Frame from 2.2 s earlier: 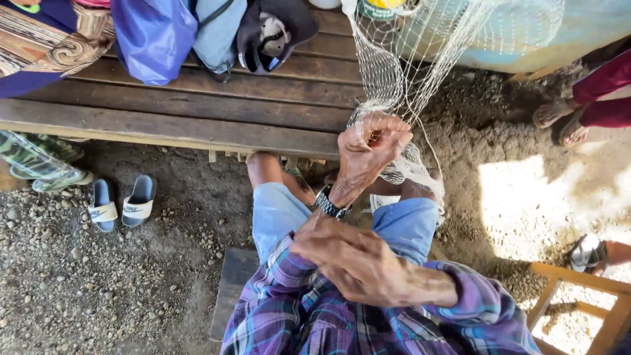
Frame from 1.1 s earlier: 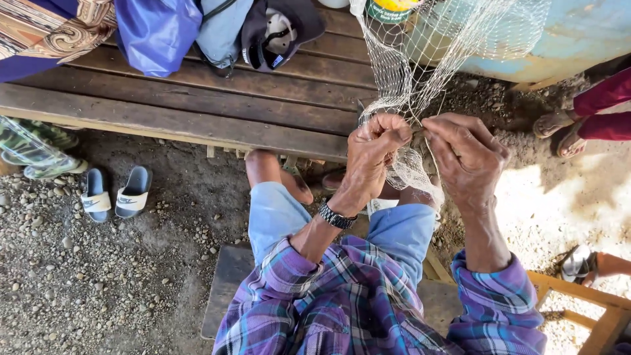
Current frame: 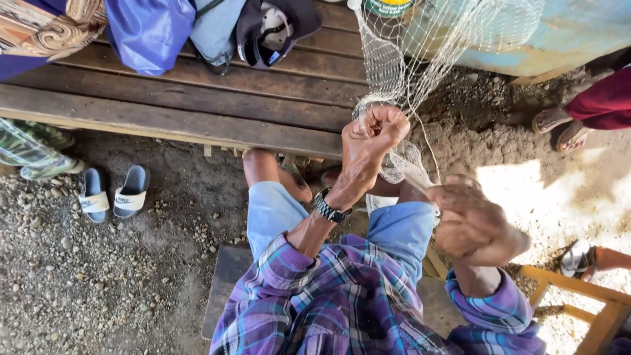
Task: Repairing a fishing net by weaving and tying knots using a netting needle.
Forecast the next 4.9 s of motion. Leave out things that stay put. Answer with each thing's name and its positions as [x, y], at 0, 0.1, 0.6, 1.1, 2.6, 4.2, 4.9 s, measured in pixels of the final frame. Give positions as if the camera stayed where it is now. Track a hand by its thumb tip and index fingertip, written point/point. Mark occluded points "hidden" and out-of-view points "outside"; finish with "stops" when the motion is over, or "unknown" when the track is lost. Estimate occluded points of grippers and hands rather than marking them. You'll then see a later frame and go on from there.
white fishing net: [404, 75] [404, 74] [409, 80] [405, 78] [419, 90] [420, 97] [417, 90]
slim netting needle: [422, 187] [425, 191] [444, 177] [452, 128] [397, 229] [414, 156] [588, 192]
left hand: [408, 121]/[403, 117] [407, 128]/[405, 122] [409, 135]/[408, 127] [406, 131]/[407, 123] [425, 143]/[423, 138] [408, 151]/[414, 146] [400, 150]/[409, 137]
right hand: [445, 218]/[437, 215] [453, 211]/[447, 209] [445, 168]/[430, 162] [434, 113]/[431, 112] [387, 222]/[379, 209] [445, 146]/[438, 145] [612, 174]/[583, 187]

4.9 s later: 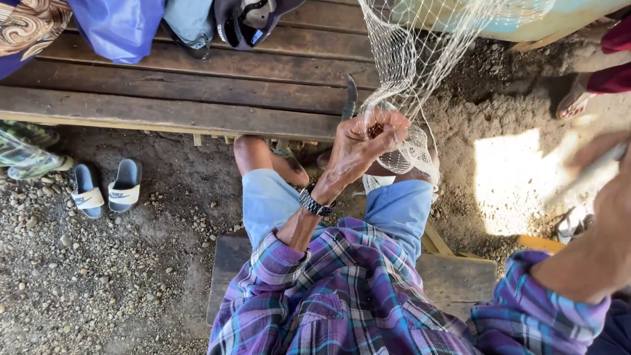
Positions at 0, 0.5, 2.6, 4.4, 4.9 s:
slim netting needle: [594, 170] hidden [558, 23] [303, 228] [431, 138]
left hand: [395, 135]/[404, 120] [405, 135]/[408, 131] [387, 119]/[389, 120] [408, 145]/[401, 138] [391, 121]/[395, 133]
right hand: [621, 151]/[588, 164] [364, 226]/[356, 212] outside [342, 240]/[313, 229] [437, 140]/[432, 136]

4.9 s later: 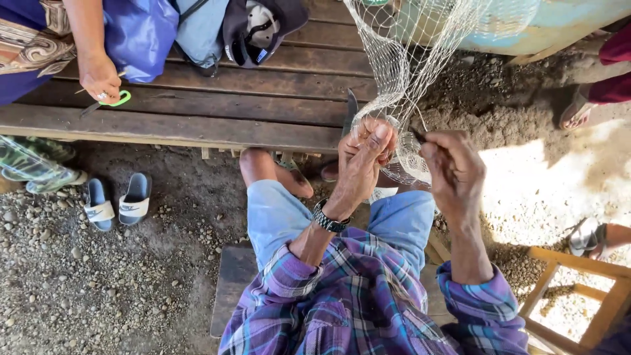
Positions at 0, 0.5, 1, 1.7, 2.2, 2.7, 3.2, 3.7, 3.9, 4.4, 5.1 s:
white fishing net: [408, 75] [413, 71] [418, 72] [416, 71] [388, 45] [377, 53] [397, 39] [403, 48] [405, 50] [409, 54] [394, 58]
slim netting needle: [426, 144] [420, 145] [399, 216] [566, 141] [461, 216] [411, 210] [415, 122] [441, 116] [445, 120] [445, 118] [437, 125]
left hand: [385, 128]/[389, 139] [387, 125]/[391, 134] [393, 137]/[404, 130] [400, 133]/[407, 131] [359, 102]/[364, 107] [358, 110]/[362, 107] [358, 107]/[366, 108] [365, 99]/[372, 100] [367, 100]/[373, 102] [382, 109]/[383, 107] [374, 103]/[385, 103]
right hand: [432, 146]/[427, 141] [421, 141]/[421, 131] [389, 251]/[391, 255] [623, 165]/[616, 131] [465, 196]/[452, 180] [411, 215]/[407, 188] [426, 63]/[403, 58] [423, 100]/[416, 99] [429, 103]/[424, 100] [420, 111]/[417, 108] [415, 112]/[412, 106]

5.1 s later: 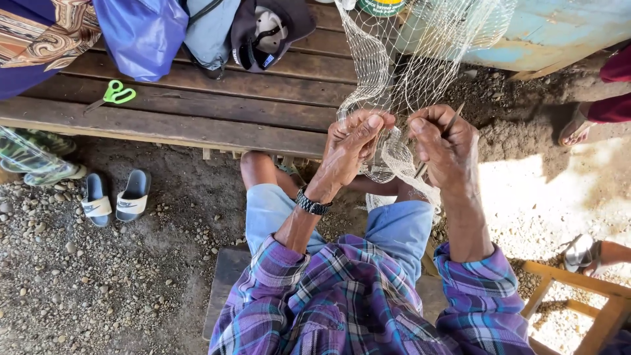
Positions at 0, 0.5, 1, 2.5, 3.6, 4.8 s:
slim netting needle: [440, 140] [439, 139] [438, 140] [608, 115] [477, 75] [313, 296]
left hand: [378, 117]/[390, 117] [374, 115]/[386, 122] [374, 112]/[385, 123] [368, 117]/[377, 128] [372, 120]/[384, 130] [381, 119]/[392, 130]
right hand: [418, 126]/[416, 120] [417, 124]/[416, 122] [424, 124]/[417, 121] outside/[592, 81] [445, 91]/[439, 91] [296, 329]/[293, 321]

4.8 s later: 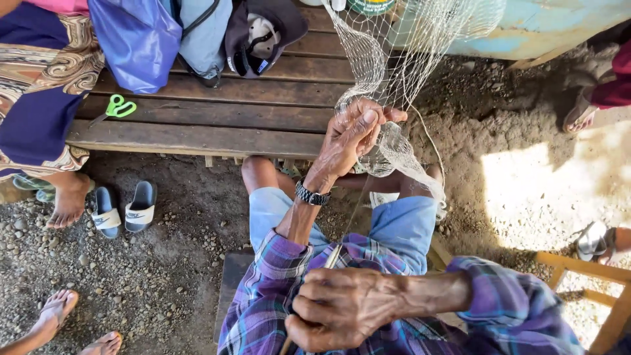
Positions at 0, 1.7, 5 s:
white fishing net: [394, 71] [388, 60] [395, 57]
left hand: [373, 114]/[386, 124] [390, 124]/[382, 112] [362, 104]/[395, 99]
right hand: [298, 324]/[295, 316] [385, 229]/[429, 229] unknown

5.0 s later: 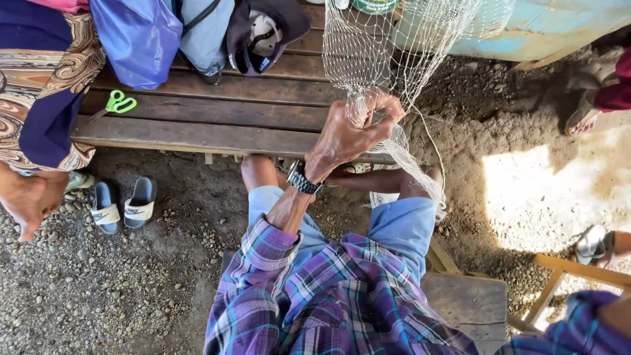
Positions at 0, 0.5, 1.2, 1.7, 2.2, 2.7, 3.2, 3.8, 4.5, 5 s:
white fishing net: [394, 65] [406, 84] [394, 86] [401, 88] [406, 92] [411, 93] [417, 88] [403, 85] stops
slim netting needle: hidden [373, 278] [387, 288] [383, 281] [382, 273] [371, 263] [399, 291] [432, 305] [435, 298] [412, 280]
left hand: [362, 111]/[394, 107] [405, 138]/[400, 138] [382, 140]/[389, 133] [391, 142]/[393, 146] [396, 146]/[393, 150] [405, 150]/[402, 152] [395, 140]/[421, 134] [397, 127]/[403, 124] [403, 140]/[400, 143] [400, 140]/[398, 150]

